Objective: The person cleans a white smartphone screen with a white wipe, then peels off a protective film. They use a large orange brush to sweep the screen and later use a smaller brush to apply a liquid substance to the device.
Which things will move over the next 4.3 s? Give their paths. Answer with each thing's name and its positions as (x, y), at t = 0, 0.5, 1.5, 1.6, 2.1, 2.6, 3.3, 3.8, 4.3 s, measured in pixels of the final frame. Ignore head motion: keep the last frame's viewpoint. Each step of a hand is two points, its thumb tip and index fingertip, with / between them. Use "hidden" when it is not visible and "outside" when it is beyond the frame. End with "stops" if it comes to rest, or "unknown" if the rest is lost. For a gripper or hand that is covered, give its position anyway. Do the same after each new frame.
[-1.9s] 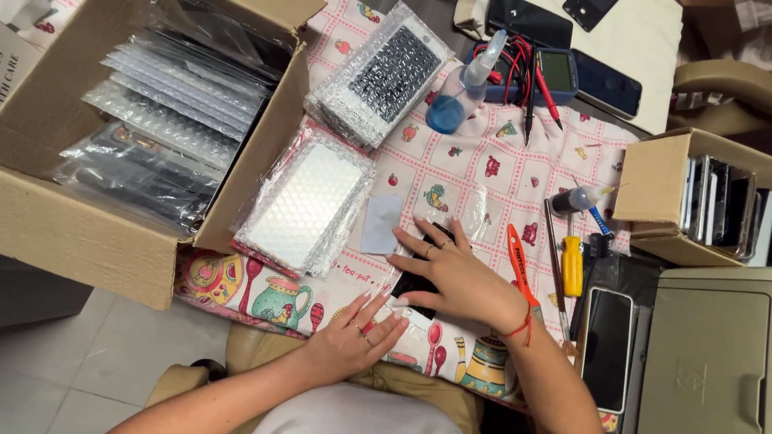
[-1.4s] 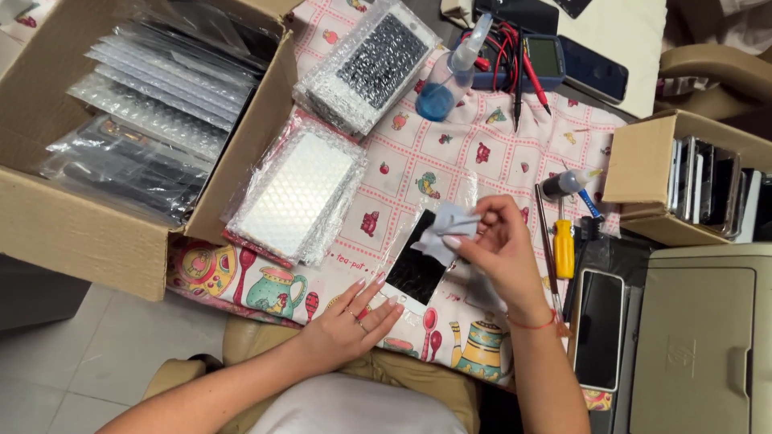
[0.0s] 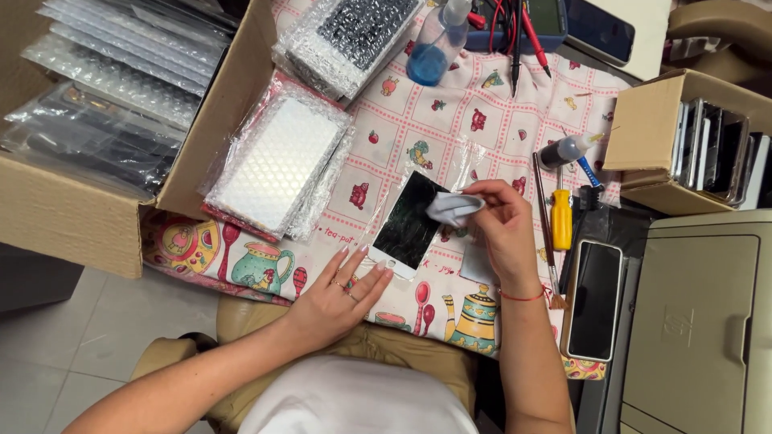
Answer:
white cleaning wipe: (454, 209) (452, 210) (438, 213) (428, 221) (417, 205) (397, 241) (399, 236) (394, 235) (400, 222)
right hand: (461, 209)/(465, 189) (458, 200)/(457, 190) (446, 213)/(435, 200) (437, 221)/(426, 210) (420, 221)/(414, 207) (406, 257)/(390, 246) (409, 253)/(397, 246) (406, 253)/(389, 243) (409, 240)/(394, 228)

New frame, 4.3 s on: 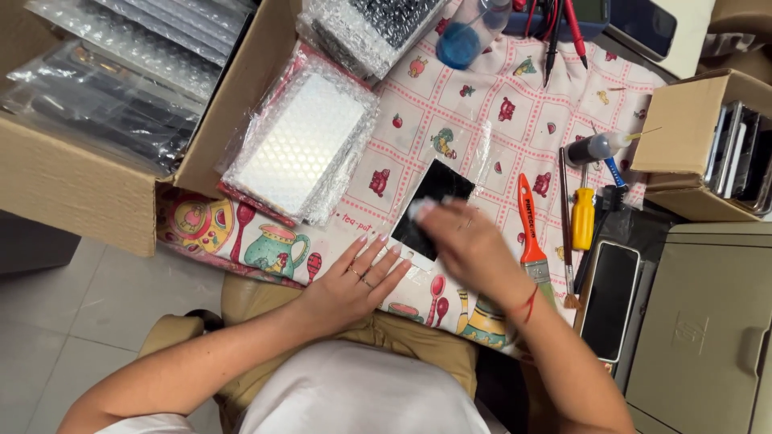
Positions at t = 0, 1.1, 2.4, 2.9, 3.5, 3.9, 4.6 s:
white cleaning wipe: (421, 210) (418, 250) (399, 239) (421, 259) (456, 192) (510, 145) (552, 132)
right hand: (429, 229)/(414, 216) (431, 275)/(413, 261) (403, 263)/(389, 247) (428, 283)/(413, 268) (457, 222)/(448, 200) (509, 179)/(504, 162) (466, 183)/(482, 170)

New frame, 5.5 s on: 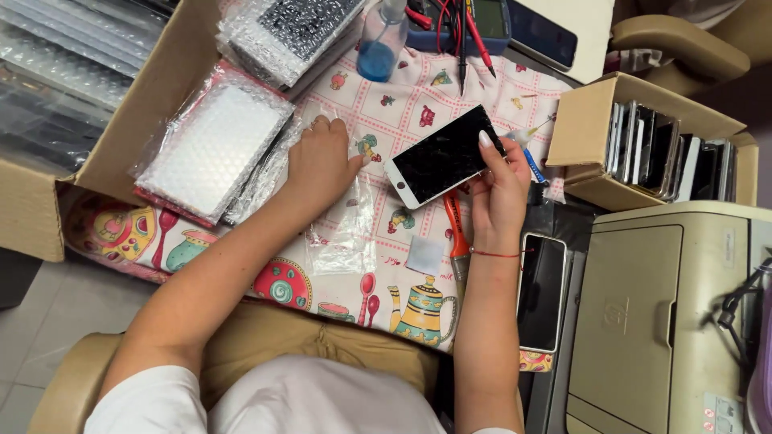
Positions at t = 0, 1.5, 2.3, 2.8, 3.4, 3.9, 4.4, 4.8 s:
white smartphone screen: (444, 157) (466, 129) (474, 129) (475, 135) (470, 140) (462, 138) (454, 144) (440, 151)
clear plastic sleeve: (343, 219) (384, 209) (378, 221) (378, 225) (371, 230) (364, 237) (377, 238) (370, 235)
left hand: (364, 161)/(337, 135) (384, 168)/(391, 132) (400, 191)/(405, 148) (400, 194)/(397, 156) (399, 186)/(404, 154) (399, 177)/(403, 155) (398, 175)/(401, 155) (400, 183)/(407, 157)
right hand: (481, 137)/(487, 140) (510, 136)/(509, 137) (526, 135)/(524, 134) (527, 138)/(527, 136) (528, 139)/(532, 136) (522, 136)/(527, 140) (510, 136)/(517, 139) (486, 142)/(495, 140)

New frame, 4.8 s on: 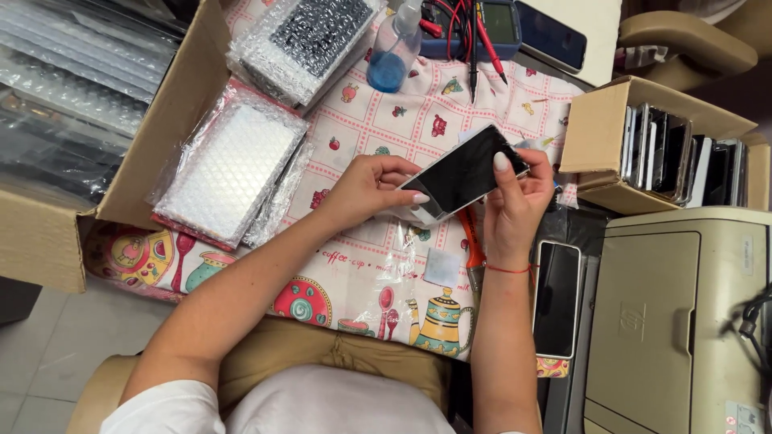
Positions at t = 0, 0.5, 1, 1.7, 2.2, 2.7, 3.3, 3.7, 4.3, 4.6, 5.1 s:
white smartphone screen: (462, 174) (446, 177) (456, 172) (433, 185) (430, 186) (434, 182) (409, 203) (399, 193) stops
clear plastic sleeve: (386, 251) (385, 245) (386, 249) (379, 246) (373, 249) (376, 247) (367, 248) (380, 239) (389, 240) stops
left hand: (417, 201)/(422, 173) (417, 193)/(422, 171) (424, 204)/(429, 181) (421, 202)/(428, 174) (423, 204)/(431, 175) (423, 204)/(431, 181) (422, 196)/(432, 164) (406, 174)/(414, 133) (406, 164)/(411, 135) stops
right hand: (503, 159)/(513, 156) (489, 162)/(498, 161) (507, 164)/(513, 168) (467, 171)/(476, 171) (470, 168)/(480, 172) (479, 164)/(489, 172) (436, 181)/(448, 186) (440, 197)/(443, 179) (439, 182)/(446, 185) (440, 185)/(453, 174) (431, 185)/(448, 176)

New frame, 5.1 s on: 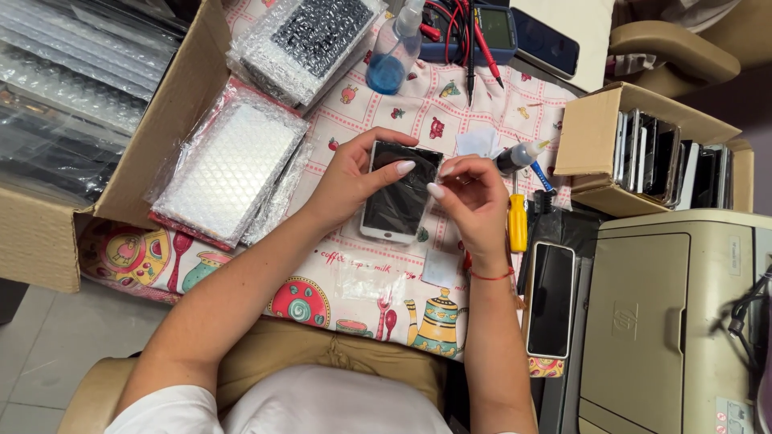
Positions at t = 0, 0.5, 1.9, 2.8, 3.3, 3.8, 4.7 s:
white smartphone screen: (401, 192) (399, 191) (391, 209) (409, 201) (405, 200) (397, 221) (394, 188)
clear plastic sleeve: (386, 234) (384, 231) (377, 243) (400, 227) (400, 223) (398, 223) (404, 175)
left hand: (410, 165)/(412, 139) (413, 172)/(416, 145) (410, 188)/(416, 165) (422, 211)/(431, 156) (408, 177)/(421, 128) (402, 158)/(403, 148) (386, 185)/(384, 154)
right hand: (431, 184)/(448, 175) (425, 175)/(434, 181) (451, 175)/(461, 165) (480, 199)/(489, 175) (448, 166)/(453, 154) (456, 172)/(467, 175) (425, 184)/(429, 171)

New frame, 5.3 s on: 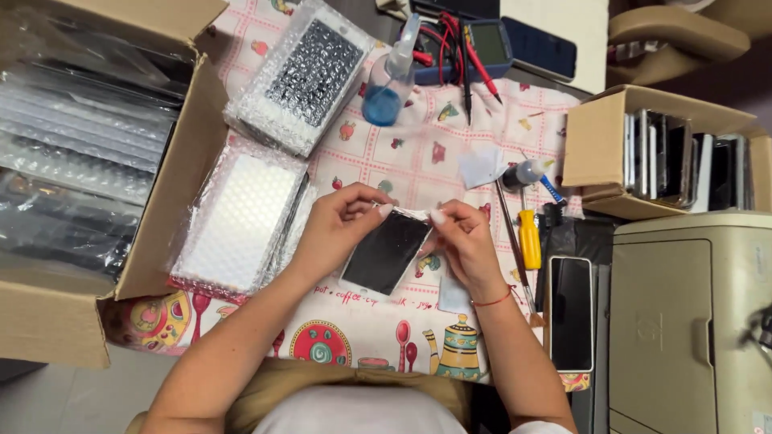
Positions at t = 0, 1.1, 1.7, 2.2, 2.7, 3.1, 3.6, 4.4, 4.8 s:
white smartphone screen: (386, 253) (395, 259) (417, 266) (409, 289) (411, 275) (393, 248) (383, 275) (363, 273) (363, 273)
clear plastic sleeve: (387, 250) (396, 256) (419, 259) (410, 281) (411, 274) (395, 247) (384, 274) (366, 275) (366, 275)
large orange brush: (487, 312) (487, 312) (487, 312) (487, 312) (487, 312) (487, 312) (487, 312) (508, 272) (378, 261)
left hand: (387, 212)/(391, 201) (388, 218)/(393, 206) (384, 249)/(400, 240) (360, 274)/(372, 268) (370, 267)/(379, 259) (366, 256)/(367, 242) (367, 266)/(359, 254) (367, 359)/(373, 329) (366, 361)/(361, 326)
right hand: (434, 220)/(432, 222) (429, 228)/(436, 208) (438, 242)/(446, 220) (432, 267)/(437, 246) (437, 252)/(434, 245) (429, 233)/(430, 227) (568, 198)/(564, 203) (492, 285)/(497, 264) (364, 266)/(373, 245)

